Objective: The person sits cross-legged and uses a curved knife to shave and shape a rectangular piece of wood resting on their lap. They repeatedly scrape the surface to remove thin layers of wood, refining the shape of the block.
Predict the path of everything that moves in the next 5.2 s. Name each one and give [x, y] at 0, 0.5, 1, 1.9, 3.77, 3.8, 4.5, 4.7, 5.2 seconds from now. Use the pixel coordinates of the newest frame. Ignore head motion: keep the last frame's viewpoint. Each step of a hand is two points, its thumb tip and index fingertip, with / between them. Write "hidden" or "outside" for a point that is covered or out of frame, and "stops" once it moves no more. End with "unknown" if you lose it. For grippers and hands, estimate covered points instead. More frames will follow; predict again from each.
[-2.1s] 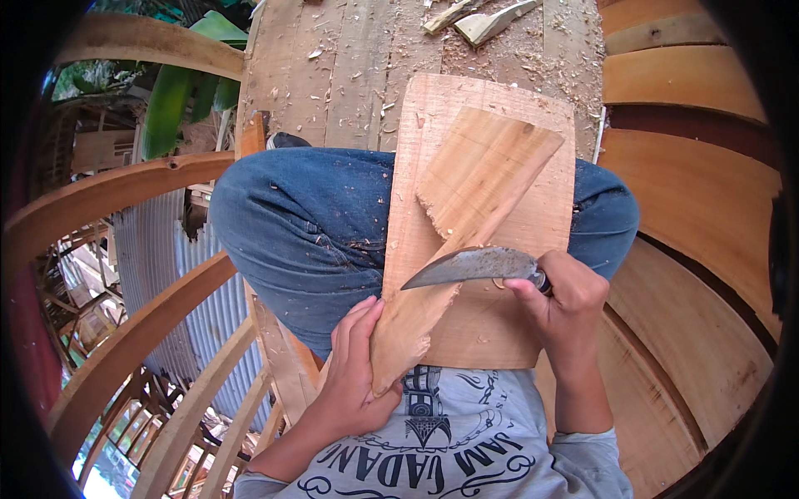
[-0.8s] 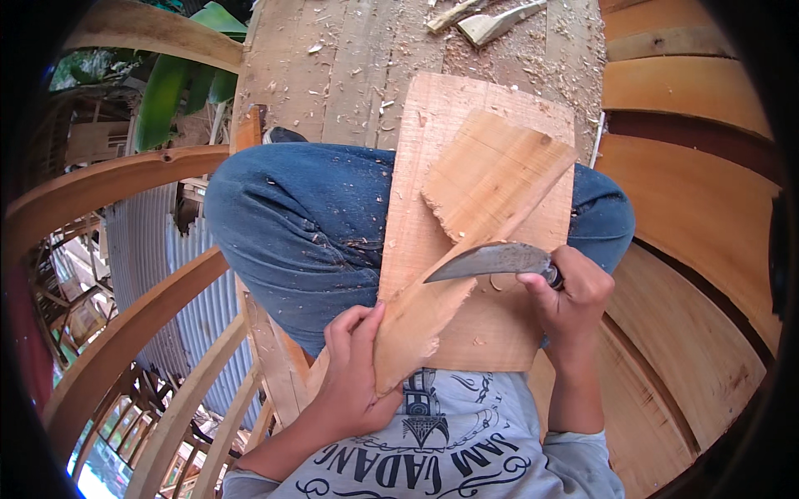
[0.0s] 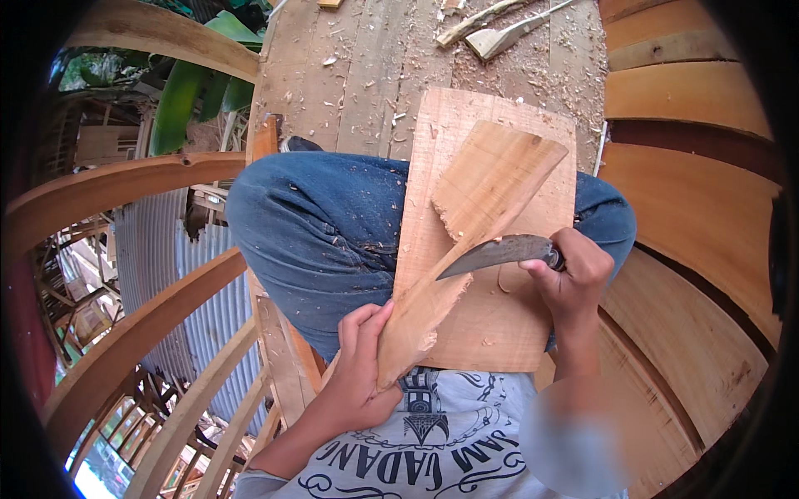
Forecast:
curved knife: [513, 249] [551, 205] [549, 171] [465, 242] [469, 226] [506, 168] [461, 239] [523, 158] [491, 239]
paddle-shaped wood piece: [464, 243] [452, 244] [437, 233] [427, 225] [429, 235] [430, 232] [435, 225] [441, 227] [449, 225]
left hand: [387, 387]/[388, 303] [377, 382]/[384, 302] [374, 388]/[379, 299] [370, 393]/[374, 300] [379, 379]/[383, 290] [380, 378]/[385, 290] [382, 374]/[386, 290] [384, 380]/[387, 291] [386, 373]/[390, 293]
right hand: [507, 264]/[560, 264] [565, 236]/[582, 251] [544, 198]/[574, 221] [481, 244]/[529, 247] [493, 222]/[519, 224] [506, 206]/[528, 212] [496, 213]/[528, 214] [517, 202]/[545, 209] [509, 264]/[548, 266]

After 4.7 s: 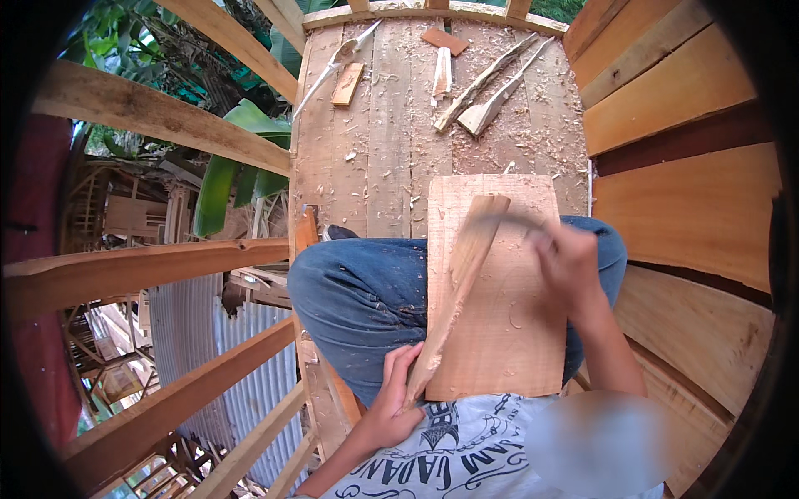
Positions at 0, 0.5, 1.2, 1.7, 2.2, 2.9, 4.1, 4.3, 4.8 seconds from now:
curved knife: [509, 221] [495, 289] [567, 223] [588, 220] [568, 160] [539, 153] [474, 286] [478, 262] [583, 158]
paddle-shaped wood piece: [457, 287] [464, 285] [479, 293] [488, 296] [486, 295] [423, 284] [447, 273] [437, 271] [438, 273]
left hand: [423, 415]/[420, 343] [425, 411]/[422, 344] [429, 411]/[424, 346] [432, 411]/[428, 347] [430, 411]/[428, 347] [407, 400]/[385, 340] [423, 383]/[392, 325] stops
right hand: [510, 256]/[535, 256] [512, 305]/[545, 301] [566, 247]/[594, 261] [591, 229]/[599, 245] [573, 176]/[583, 200] [541, 178]/[555, 182] [496, 287]/[529, 287] [479, 276]/[528, 272] [577, 182]/[591, 205]

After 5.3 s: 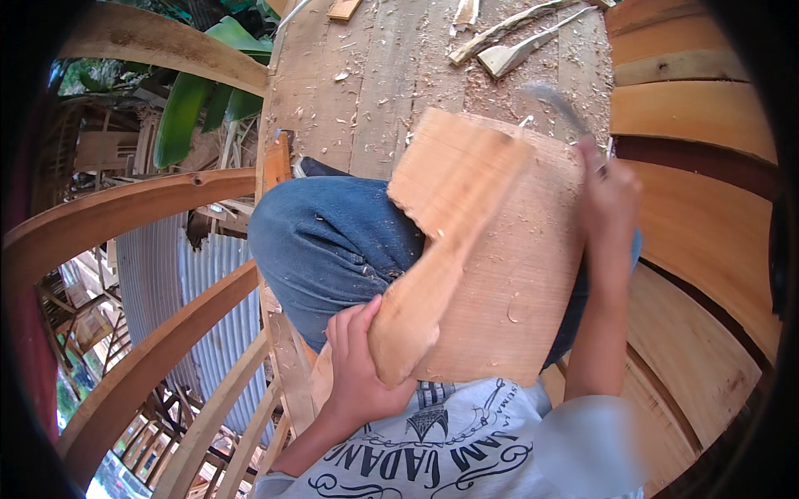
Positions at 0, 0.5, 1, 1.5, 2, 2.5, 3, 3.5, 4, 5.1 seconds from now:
curved knife: [572, 117] [486, 219] [475, 230] [529, 185] [634, 122] [626, 107] [617, 116] [559, 129] [513, 163] [436, 246]
paddle-shaped wood piece: [447, 240] [431, 227] [422, 232] [432, 231] [429, 228] [436, 233] [438, 232] [438, 228] [439, 226] [404, 231]
left hand: [400, 369]/[376, 299] [402, 364]/[371, 294] [394, 372]/[370, 299] [396, 367]/[370, 295] [391, 361]/[371, 293] [397, 354]/[372, 289] [403, 346]/[372, 281] [406, 344]/[374, 280] [408, 340]/[377, 276] [377, 367]/[362, 292]
right hand: [577, 150]/[597, 189] [499, 224]/[544, 231] [495, 244]/[541, 248] [550, 210]/[582, 226] [625, 147]/[628, 182] [602, 128]/[612, 159] [611, 147]/[620, 180] [575, 166]/[598, 189] [528, 170]/[568, 184] [471, 242]/[518, 249]

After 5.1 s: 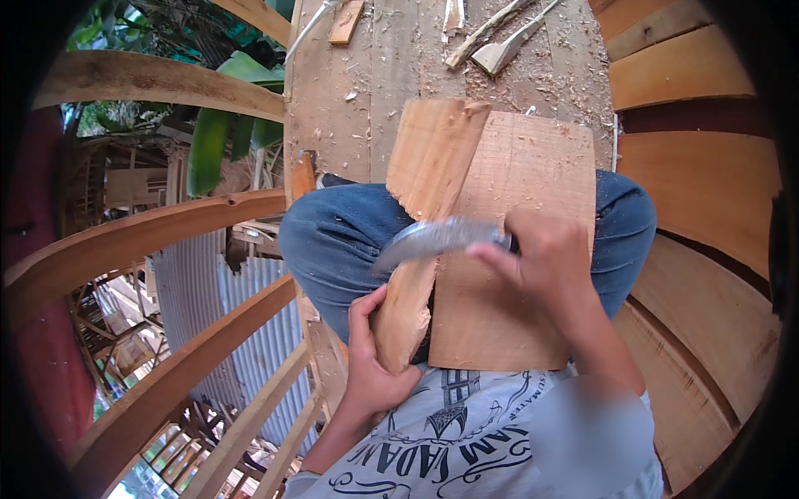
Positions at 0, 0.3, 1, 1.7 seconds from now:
curved knife: [452, 236] [576, 83] [429, 271] [444, 211]
paddle-shaped wood piece: [423, 227] [427, 227] [391, 261] [398, 262]
left hand: [407, 360]/[388, 288] [410, 357]/[388, 288] [383, 400]/[381, 321] [389, 389]/[392, 320]
right hand: [483, 228]/[534, 232] [570, 115]/[585, 151] [450, 294]/[489, 279] [477, 215]/[513, 221]

